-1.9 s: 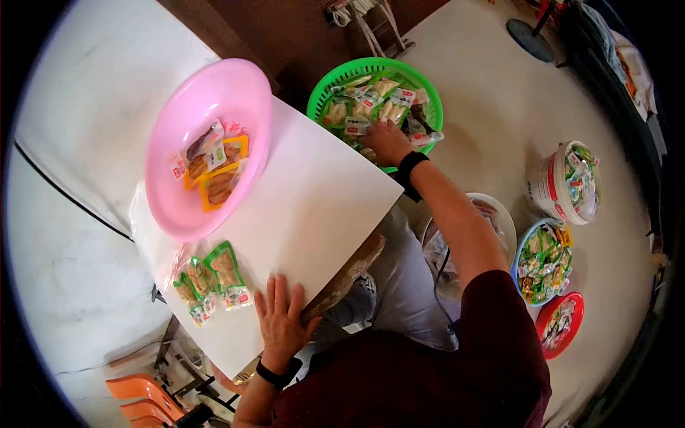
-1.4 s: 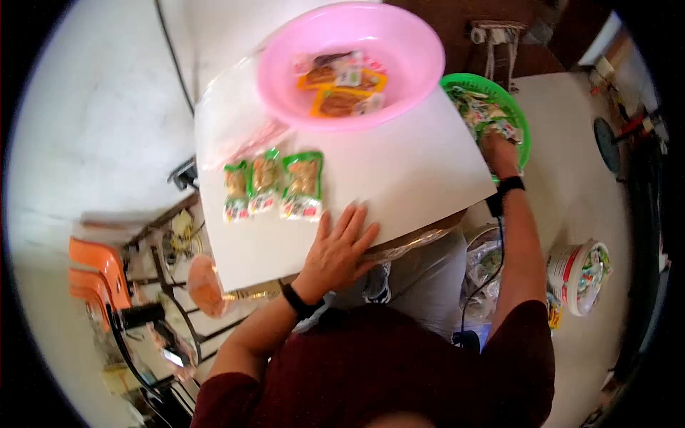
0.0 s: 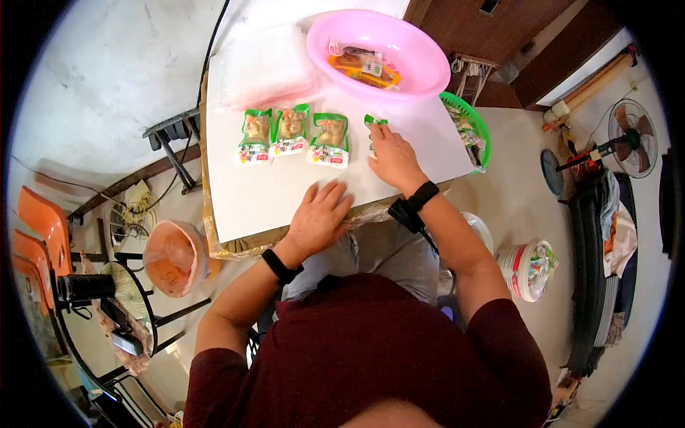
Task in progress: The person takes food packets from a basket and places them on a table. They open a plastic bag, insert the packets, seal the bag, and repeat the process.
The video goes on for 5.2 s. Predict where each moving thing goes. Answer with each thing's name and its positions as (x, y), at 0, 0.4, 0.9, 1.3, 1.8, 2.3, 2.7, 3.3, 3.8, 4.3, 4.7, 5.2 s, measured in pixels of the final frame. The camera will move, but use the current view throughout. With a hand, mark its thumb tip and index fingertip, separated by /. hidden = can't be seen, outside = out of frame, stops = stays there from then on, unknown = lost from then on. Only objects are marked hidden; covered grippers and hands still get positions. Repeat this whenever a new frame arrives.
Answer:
green snack packet with white label: (330, 140) (330, 140) (330, 140) (319, 141) (316, 141) (316, 141) (316, 141) (316, 141) (316, 141) (321, 134) (317, 149) (367, 221)
green snack packet with white label: (377, 135) (388, 149) (383, 134) (350, 127) stops
clear zip bag with red seal: hidden hidden hidden hidden (271, 67) (273, 65) (276, 52) (401, 159) (420, 174) (409, 162) (410, 164) (415, 163)
left hand: (345, 226)/(352, 195) (343, 229)/(352, 196) (311, 179)/(315, 142) (295, 166)/(299, 134) (266, 95)/(267, 94) (255, 72)/(254, 73) (242, 60)/(243, 58) (402, 204)/(397, 201) (426, 208)/(431, 202) (324, 153)/(311, 142) (311, 159)/(300, 146) (354, 221)/(357, 216)
right hand: (367, 160)/(375, 127) (395, 154)/(408, 141) (367, 174)/(373, 141) (342, 159)/(343, 134) (370, 165)/(375, 148) (399, 101)/(399, 100) (383, 106)/(380, 103) (412, 208)/(411, 211) (445, 209)/(454, 196) (426, 207)/(430, 201) (423, 200)/(426, 196) (417, 199)/(419, 195)

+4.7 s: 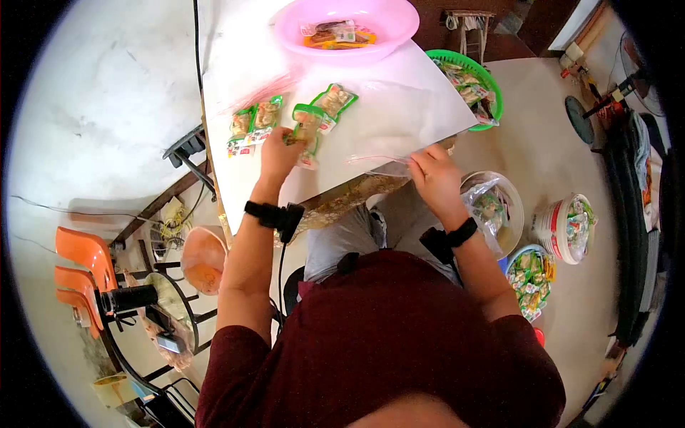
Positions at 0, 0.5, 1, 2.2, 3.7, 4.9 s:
green snack packet with white label: (306, 134) (356, 193) (369, 141) (366, 99) stops
green snack packet with white label: (333, 105) (333, 105) (333, 105) (333, 105) (337, 196) (407, 106)
left hand: (301, 144)/(290, 134) (340, 194)/(346, 190) (370, 153)/(366, 136) (384, 132)/(378, 108) (317, 197)/(324, 191) (409, 133)/(406, 117)
right hand: (412, 161)/(414, 157) (400, 161)/(402, 157) (389, 178)/(387, 171) (400, 174)/(400, 170) (398, 165)/(400, 161) (411, 167)/(407, 159)

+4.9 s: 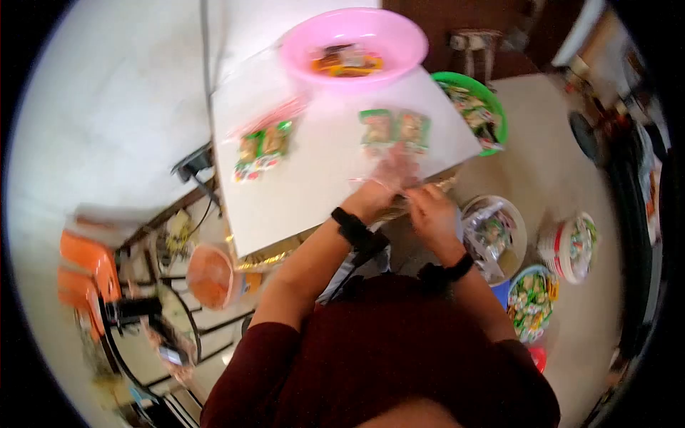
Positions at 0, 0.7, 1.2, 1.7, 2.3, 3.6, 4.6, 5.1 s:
green snack packet with white label: (248, 154) (248, 154) (248, 154) (248, 154) (248, 154) (249, 154) (385, 188) (405, 144)
green snack packet with white label: (274, 144) (273, 145) (288, 184) (378, 188) (380, 131) (383, 126) stops
clear zip bag with red seal: (393, 147) (383, 154) (388, 153) (396, 147) (395, 138) (377, 147) (395, 145) (397, 141)
left hand: (413, 164)/(411, 147) (279, 162)/(259, 156) (279, 192)/(281, 180) (361, 195)/(365, 182) (377, 153)/(370, 131) (251, 169)/(237, 167) (369, 190)/(374, 183) (391, 143)/(396, 136)
right hand: (414, 199)/(411, 191) (401, 207)/(401, 200) (407, 198)/(407, 193) (413, 187)/(411, 180) (400, 188)/(396, 182) (397, 191)/(395, 184) (412, 189)/(409, 180) (406, 192)/(402, 182)

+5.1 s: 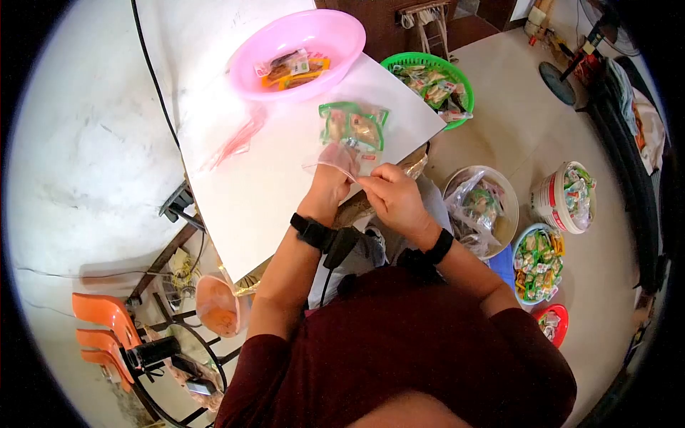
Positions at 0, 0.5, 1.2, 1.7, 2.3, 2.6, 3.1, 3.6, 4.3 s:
green snack packet with white label: (362, 139) (367, 132) (360, 133) (352, 140) (338, 156) (337, 189) (336, 200) stops
green snack packet with white label: (337, 124) (339, 129) (337, 129) (335, 137) (321, 149) (313, 176) (313, 191) (315, 193) (317, 195)
green snack packet with white label: hidden hidden hidden (327, 128) (316, 144) (310, 166) (306, 182) stops
green snack packet with white label: (372, 120) hidden hidden (363, 117) (355, 131) (351, 151) (348, 158) stops
clear zip bag with red seal: (348, 140) (351, 145) (347, 143) (339, 133) (324, 135) (316, 158) (315, 170) (323, 165) (315, 170)
left hand: (348, 142)/(353, 133) (348, 183)/(344, 156) (311, 180)/(314, 177) (298, 157)/(298, 154) (268, 142)/(271, 136) (260, 151)/(256, 146) (255, 164)/(247, 163) (259, 182)/(253, 181) (249, 164)/(245, 164)
right hand: (369, 188)/(362, 180) (375, 191)/(373, 183) (387, 186)/(387, 179) (385, 149)/(388, 143) (381, 117)/(385, 104) (374, 117)/(382, 109) (370, 125)/(373, 121) (376, 116)/(378, 115) (368, 109)/(357, 99)

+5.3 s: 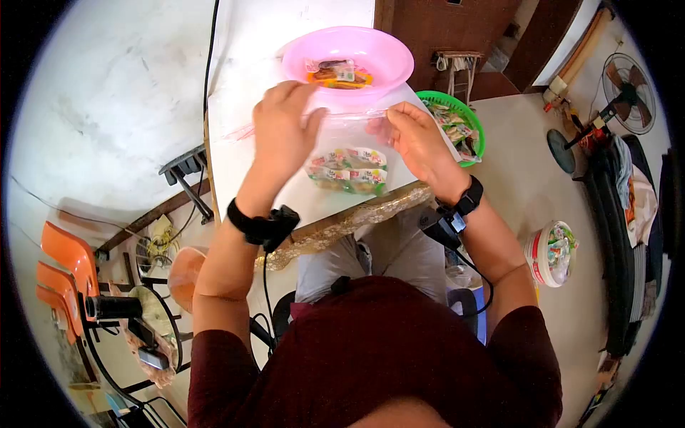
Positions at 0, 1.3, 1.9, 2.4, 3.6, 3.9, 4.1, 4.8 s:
green snack packet with white label: (367, 180) (366, 181) (369, 177) (405, 185) hidden hidden hidden hidden
green snack packet with white label: (330, 177) (329, 178) (335, 181) (375, 178) hidden hidden hidden hidden
green snack packet with white label: (333, 162) (331, 164) (337, 166) (380, 165) hidden hidden hidden hidden
green snack packet with white label: (368, 160) (369, 161) (371, 158) (410, 171) hidden hidden hidden hidden
clear zip bag with red seal: (348, 150) (349, 152) (356, 154) (374, 157) (469, 241) stops
left hand: (321, 109)/(319, 92) (292, 123)/(293, 126) (314, 118)/(315, 122) (341, 121)/(346, 119) (351, 195)/(350, 179) (340, 189)/(334, 166) (305, 170)/(296, 152) (320, 152)/(294, 138)
right hand: (387, 109)/(379, 113) (401, 113)/(395, 119) (405, 105)/(412, 88) (413, 140)/(416, 136) (507, 247)/(508, 248) (501, 241)/(510, 236) (493, 205)/(500, 198) (412, 138)/(417, 133)

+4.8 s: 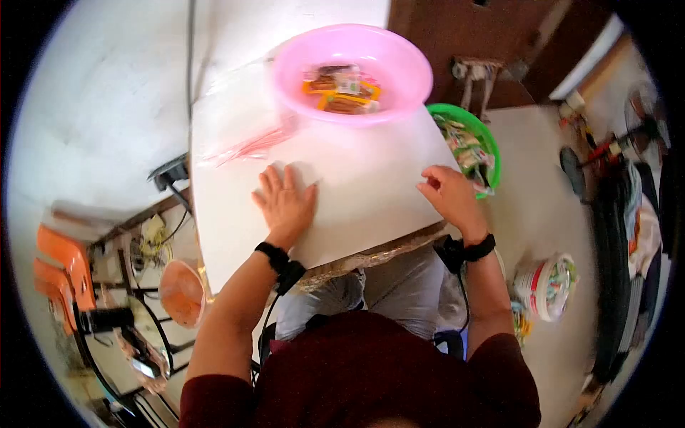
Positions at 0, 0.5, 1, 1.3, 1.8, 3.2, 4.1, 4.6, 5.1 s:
lime green packet of pale food: hidden hidden hidden hidden hidden (454, 133) (435, 165) (338, 185) (338, 185)
clear packet of dark food: hidden (480, 177) (487, 161) stops
right hand: (421, 185)/(428, 178) (488, 185)/(488, 187) (472, 157)/(473, 164) (470, 151)/(470, 158) (452, 152)/(463, 154) (462, 136)/(459, 134) (464, 166)/(453, 171) (458, 181)/(453, 176) (464, 163)/(463, 163)

